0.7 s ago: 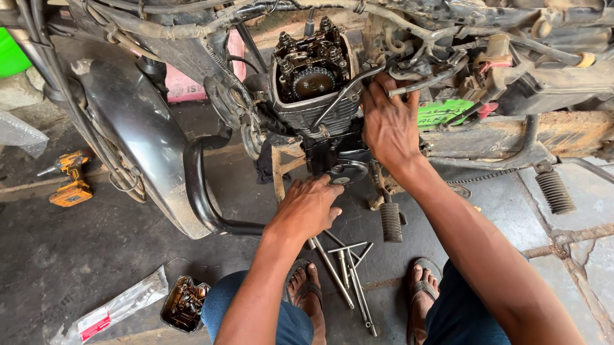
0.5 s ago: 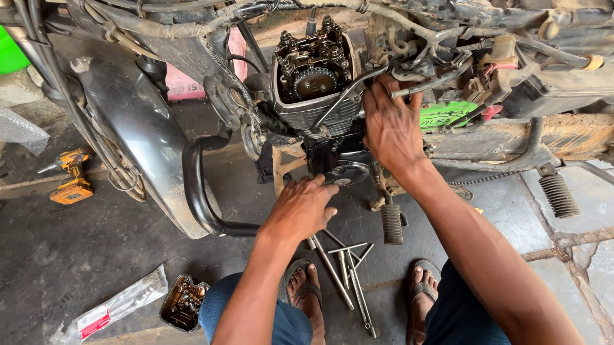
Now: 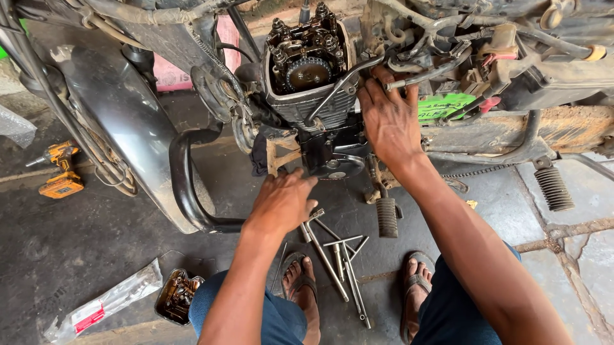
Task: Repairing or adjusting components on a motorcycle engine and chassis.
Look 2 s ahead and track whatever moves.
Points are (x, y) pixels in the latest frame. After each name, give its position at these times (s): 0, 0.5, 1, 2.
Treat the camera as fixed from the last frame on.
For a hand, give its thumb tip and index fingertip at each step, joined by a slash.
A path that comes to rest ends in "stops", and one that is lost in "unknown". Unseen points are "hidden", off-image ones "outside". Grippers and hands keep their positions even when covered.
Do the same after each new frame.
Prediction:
left hand: (314, 206)/(314, 178) (323, 199)/(324, 174) stops
right hand: (371, 109)/(365, 88) (353, 119)/(360, 93) (359, 114)/(358, 85) (367, 120)/(358, 104)

